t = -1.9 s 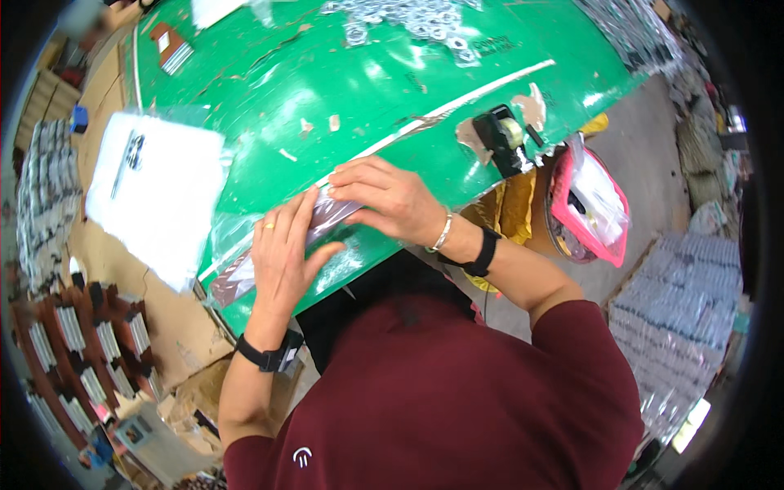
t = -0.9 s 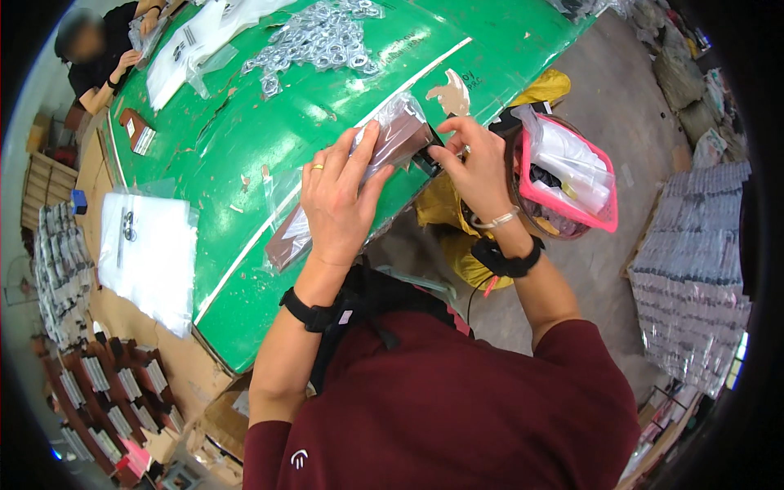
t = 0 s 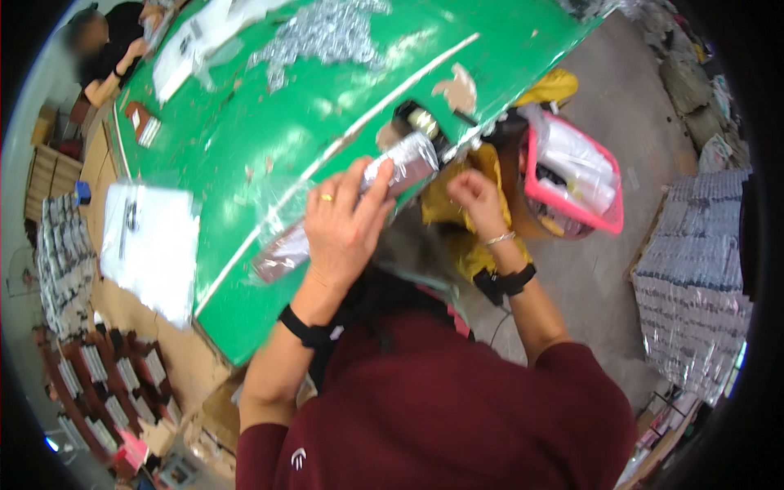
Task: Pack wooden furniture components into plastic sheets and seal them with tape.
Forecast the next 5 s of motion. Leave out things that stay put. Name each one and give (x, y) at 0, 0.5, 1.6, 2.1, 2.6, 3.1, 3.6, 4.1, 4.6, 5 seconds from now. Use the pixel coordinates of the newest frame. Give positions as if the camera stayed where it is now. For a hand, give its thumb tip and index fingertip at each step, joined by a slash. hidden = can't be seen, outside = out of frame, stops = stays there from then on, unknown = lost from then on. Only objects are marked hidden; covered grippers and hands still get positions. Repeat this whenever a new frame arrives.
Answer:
wooden components in a clear plastic bag: (348, 206) (306, 259) (306, 247) (302, 238) (299, 251) (247, 252) (233, 258) (245, 277) (244, 273) (202, 297)
left hand: (380, 203)/(384, 160) (351, 238)/(359, 212) (343, 233)/(344, 196) (341, 222)/(333, 185) (344, 225)/(332, 187) (224, 265)/(215, 236) (255, 305)/(199, 268) (230, 250)/(232, 247) (241, 248)/(212, 228) (248, 317)/(179, 258)
right hand: (447, 192)/(450, 194) (367, 202)/(373, 194) (365, 201)/(384, 169) (361, 191)/(368, 153) (367, 199)/(324, 164) (338, 319)/(298, 313) (289, 214)/(260, 188) (272, 200)/(273, 213) (279, 191)/(276, 171) (128, 261)/(115, 249)

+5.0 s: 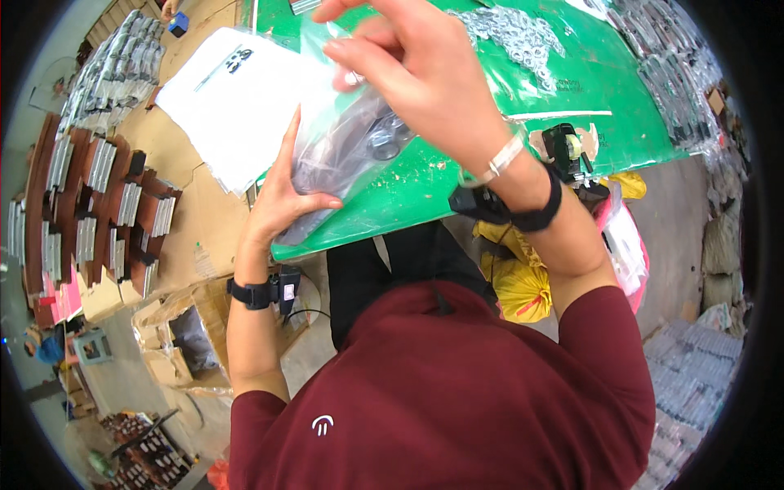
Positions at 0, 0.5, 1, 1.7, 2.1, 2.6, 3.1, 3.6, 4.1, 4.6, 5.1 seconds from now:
wooden components in a clear plastic bag: (343, 149) (366, 157) (372, 174) (363, 179) (366, 180) (367, 179) (368, 184) stops
left hand: (344, 208)/(300, 112) (367, 202)/(347, 117) (373, 151)/(368, 122) (389, 199)/(393, 174) (390, 192)/(389, 186) (394, 187)/(393, 177) (336, 195)/(331, 170) (335, 177)/(329, 177) (334, 163)/(326, 170) (339, 162)/(329, 172) (328, 154)/(328, 159)
right hand: (355, 41)/(348, 21) (447, 87)/(445, 73) (468, 147)/(461, 133) (455, 189)/(455, 159) (448, 190)/(453, 178) (434, 175)/(442, 166) (440, 157)/(442, 154) (427, 161)/(436, 156) (424, 148)/(435, 145) (383, 169)/(393, 153) (369, 159)/(387, 159)

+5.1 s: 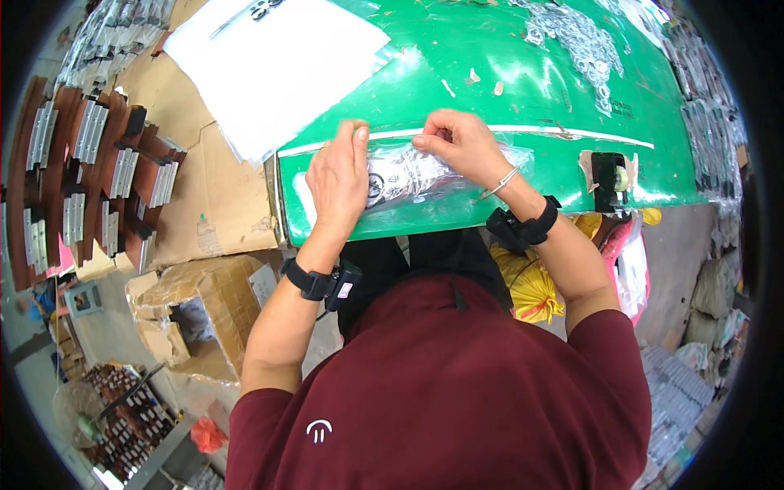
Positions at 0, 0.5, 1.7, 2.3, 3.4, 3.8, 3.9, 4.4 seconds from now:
wooden components in a clear plastic bag: (407, 174) (406, 175) (412, 158) (412, 158) (418, 152) (453, 141) (460, 139) (477, 131)
left hand: (365, 132)/(361, 135) (316, 128)/(325, 114) (390, 179)/(372, 171) (387, 173)/(369, 174) (397, 182)/(424, 152) (403, 182)/(426, 151) (410, 178)/(435, 148) (429, 170)/(456, 142)
right hand: (411, 143)/(429, 146) (415, 143)/(435, 146) (443, 159)/(454, 151) (427, 164)/(446, 152) (427, 141)/(437, 126) (594, 191)/(619, 185) (596, 194)/(621, 189) (612, 206)/(619, 200)

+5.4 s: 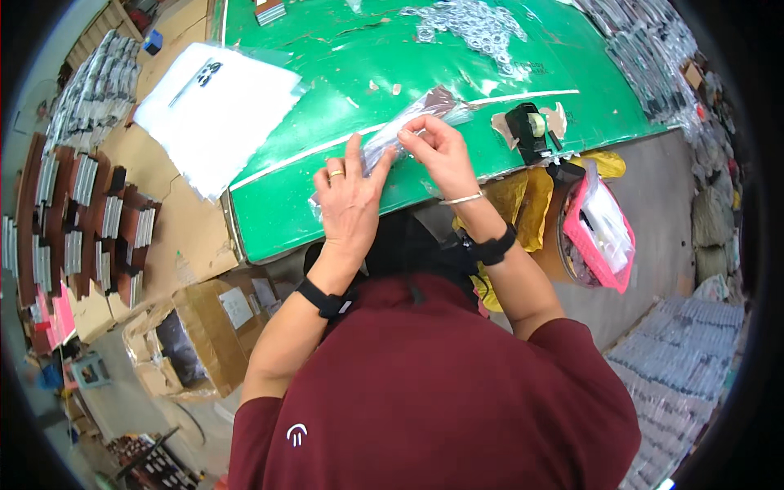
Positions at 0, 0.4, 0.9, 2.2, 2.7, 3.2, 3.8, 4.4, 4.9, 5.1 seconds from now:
wooden components in a clear plastic bag: (385, 145) (387, 146) (382, 139) (333, 159) (340, 158) (337, 161) (357, 153) (364, 161) stops
left hand: (364, 176)/(386, 148) (366, 179)/(393, 149) (368, 173)/(382, 146) (301, 182)/(303, 130) (368, 130)/(355, 133) (368, 133)/(353, 136) (414, 155)/(409, 104) (425, 147)/(425, 127) (438, 139)/(425, 131) (436, 138)/(424, 132)
right hand: (407, 138)/(407, 139) (389, 138)/(406, 133) (399, 143)/(411, 134) (408, 120)/(414, 112) (401, 106)/(409, 112) (396, 111)/(405, 115) (453, 114)/(453, 116) (451, 126)/(451, 128) (459, 122)/(463, 120) (522, 141)/(543, 136)

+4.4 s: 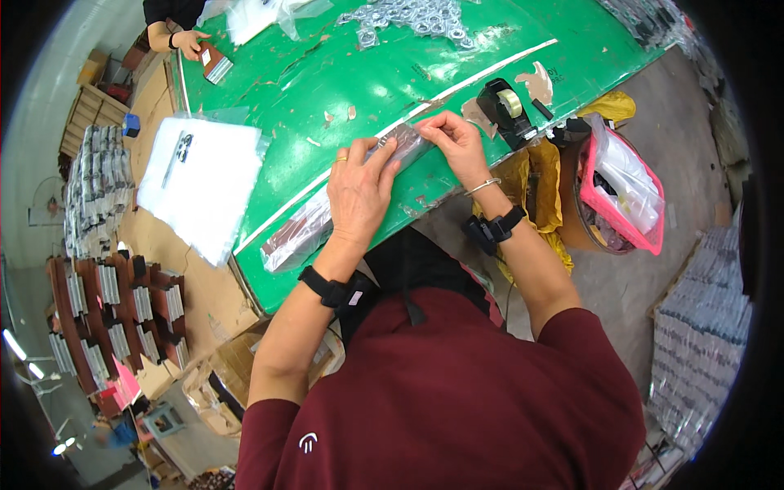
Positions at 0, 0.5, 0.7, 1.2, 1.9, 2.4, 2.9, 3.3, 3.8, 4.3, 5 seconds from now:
wooden components in a clear plastic bag: (343, 196) (348, 194) (341, 196) (344, 194) (342, 194) (350, 195) (350, 195) (347, 195) (342, 175) (347, 161) (331, 223)
left hand: (398, 165)/(392, 144) (410, 152)/(393, 148) (407, 152)/(392, 149) (408, 150)/(393, 144) (408, 148)/(393, 143) (414, 150)/(393, 128) (415, 148)/(405, 135) (412, 147)/(402, 133) (388, 125)/(382, 117) (335, 209)/(299, 159) (298, 272)/(276, 205)
right hand: (424, 129)/(425, 131) (429, 124)/(433, 120) (502, 125)/(525, 112) (519, 120)/(534, 109) (525, 158)/(530, 163) (414, 132)/(417, 135) (417, 134)/(427, 126) (428, 151)/(438, 144) (402, 139)/(424, 129) (399, 143)/(378, 101) (410, 224)/(383, 175)

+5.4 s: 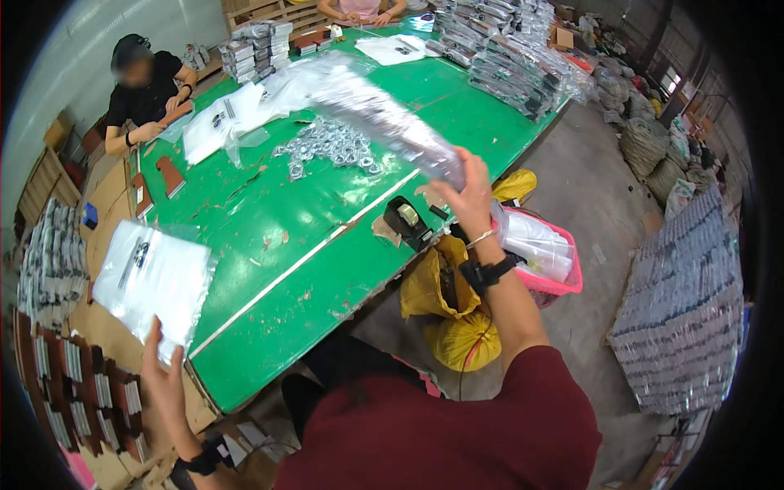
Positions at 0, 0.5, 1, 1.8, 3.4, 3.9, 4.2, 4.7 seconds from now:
wooden components in a clear plastic bag: (390, 125) (448, 146) (448, 152) (441, 143) (452, 150) stops
left hand: (178, 353)/(154, 323) (216, 376)/(201, 355) (225, 371)/(211, 349) (235, 358)/(224, 336) outside/(148, 488) (219, 459)/(216, 446) (218, 476)/(215, 465) (199, 473)/(198, 471)
right hand: (429, 186)/(452, 151) (461, 181)/(484, 165) (466, 168)/(472, 164) (446, 161)/(452, 132) (433, 113)/(430, 97) (318, 226)/(306, 218) (274, 271)/(264, 267) (254, 316)/(244, 314)

